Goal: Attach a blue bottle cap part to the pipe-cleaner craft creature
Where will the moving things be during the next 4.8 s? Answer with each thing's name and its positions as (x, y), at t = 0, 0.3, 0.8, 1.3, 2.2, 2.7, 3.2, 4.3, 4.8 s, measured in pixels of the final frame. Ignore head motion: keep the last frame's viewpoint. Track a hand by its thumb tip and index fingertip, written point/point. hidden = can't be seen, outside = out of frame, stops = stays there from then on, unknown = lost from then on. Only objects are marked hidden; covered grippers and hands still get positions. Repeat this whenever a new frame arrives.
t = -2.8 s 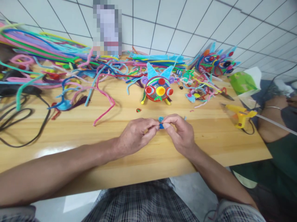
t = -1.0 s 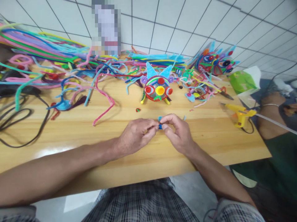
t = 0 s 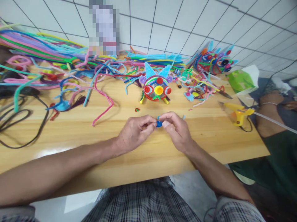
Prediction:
dark blue round cap piece: (159, 124) (158, 123) (158, 122) (157, 123) (148, 124) (150, 123) (150, 123) (150, 123) (144, 113)
yellow hot glue gun: (239, 112) (239, 112) (239, 112) (239, 112) (239, 112) (240, 111) (226, 109) (182, 114) (181, 113)
left hand: (154, 125)/(157, 128) (157, 122)/(156, 127) (157, 122)/(156, 126) (155, 122)/(153, 126) (149, 125)/(145, 123) (148, 128)/(150, 122) (153, 146)/(154, 125) (148, 130)/(148, 124) (142, 121)/(143, 123)
right hand: (162, 122)/(160, 121) (159, 123)/(156, 120) (160, 122)/(156, 120) (158, 122)/(157, 119) (214, 123)/(214, 125) (233, 115)/(248, 118) (213, 115)/(212, 115) (177, 118)/(179, 111) (176, 117)/(178, 112)

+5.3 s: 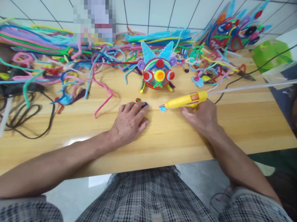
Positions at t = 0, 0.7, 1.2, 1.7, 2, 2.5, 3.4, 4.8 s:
dark blue round cap piece: (145, 105) (152, 111) stops
yellow hot glue gun: (187, 101) (178, 107) (176, 108) (175, 108) (175, 108) (175, 109) (176, 108) hidden
left hand: (147, 121)/(149, 108) (151, 130)/(154, 115) stops
right hand: (181, 105)/(185, 98) (181, 111)/(179, 103) (180, 111)/(177, 104) (180, 110)/(176, 104) stops

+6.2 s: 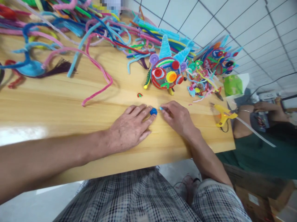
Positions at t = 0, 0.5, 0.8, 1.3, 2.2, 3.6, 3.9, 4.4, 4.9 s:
dark blue round cap piece: (153, 112) (153, 112) (154, 112) (153, 112) (153, 112) (154, 111) (155, 113) (154, 113) (151, 117)
light blue pipe-cleaner coil: (161, 109) (163, 109) (158, 109) (155, 110) (155, 111) (155, 111) (156, 111) (155, 111) (154, 117)
left hand: (149, 128)/(155, 115) (149, 129)/(155, 115) (149, 128)/(154, 115) (149, 128)/(154, 117) (149, 129)/(154, 117) (149, 124)/(151, 119) (151, 120)/(154, 113) (153, 114)/(149, 113) (155, 119)/(151, 115)
right hand: (163, 111)/(160, 109) (165, 107)/(162, 105) (162, 110)/(159, 110) (158, 114)/(153, 115) (159, 115)/(154, 113) (155, 114)/(153, 109) (158, 112)/(157, 107) (158, 116)/(159, 105) (167, 110)/(164, 113)

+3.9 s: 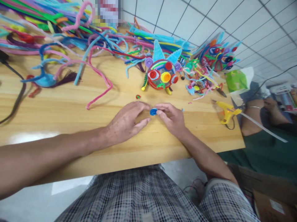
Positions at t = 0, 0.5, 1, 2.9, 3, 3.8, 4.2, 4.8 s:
dark blue round cap piece: (153, 112) (150, 112) (149, 116) (151, 111) (150, 112) (151, 113) (151, 111) (150, 106)
light blue pipe-cleaner coil: (154, 110) (152, 110) (151, 116) (152, 111) (152, 112) (153, 114) (153, 111) (152, 106)
yellow hot glue gun: (228, 111) (228, 111) (228, 111) hidden hidden (224, 105) (205, 107) (179, 106)
left hand: (149, 119)/(151, 112) (150, 113)/(147, 113) (152, 118)/(149, 115) (152, 115)/(150, 111) (151, 117)/(150, 111) (151, 118)/(152, 113) (151, 116)/(151, 110) (150, 112)/(150, 105)
right hand: (156, 111)/(154, 107) (156, 115)/(156, 104) (163, 108)/(162, 112) unknown

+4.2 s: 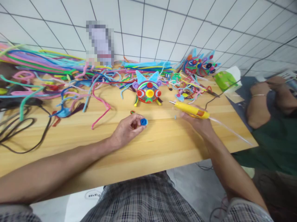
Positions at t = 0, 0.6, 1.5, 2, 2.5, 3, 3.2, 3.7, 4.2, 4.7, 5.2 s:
dark blue round cap piece: (143, 122) (142, 118) (142, 119) (143, 119) (142, 119) (142, 115) (143, 112) (146, 113) (148, 113) (151, 109) (148, 109)
light blue pipe-cleaner coil: (145, 122) (144, 118) (144, 119) (144, 119) (144, 119) (144, 115) (145, 113) (147, 114) (150, 113) hidden hidden
yellow hot glue gun: (192, 111) (169, 114) (161, 117) (159, 117) (159, 116) (169, 114) (205, 106) (222, 108) stops
left hand: (144, 126)/(144, 122) (143, 123)/(142, 117) (143, 123)/(143, 118) (143, 124)/(143, 119) (143, 124)/(143, 118) (144, 119)/(142, 115) (144, 117)/(142, 113) (147, 118)/(144, 114) (150, 115)/(146, 112) (152, 112)/(149, 109) (146, 111)/(147, 109)
right hand: (181, 112)/(184, 110) (165, 115)/(166, 114) (163, 122)/(161, 117) (163, 125)/(161, 120) (163, 124)/(162, 121) (168, 122)/(167, 119) (197, 115)/(192, 111) (220, 112)/(218, 114) (175, 121)/(176, 121) (151, 111)/(154, 109) (149, 110)/(153, 107)

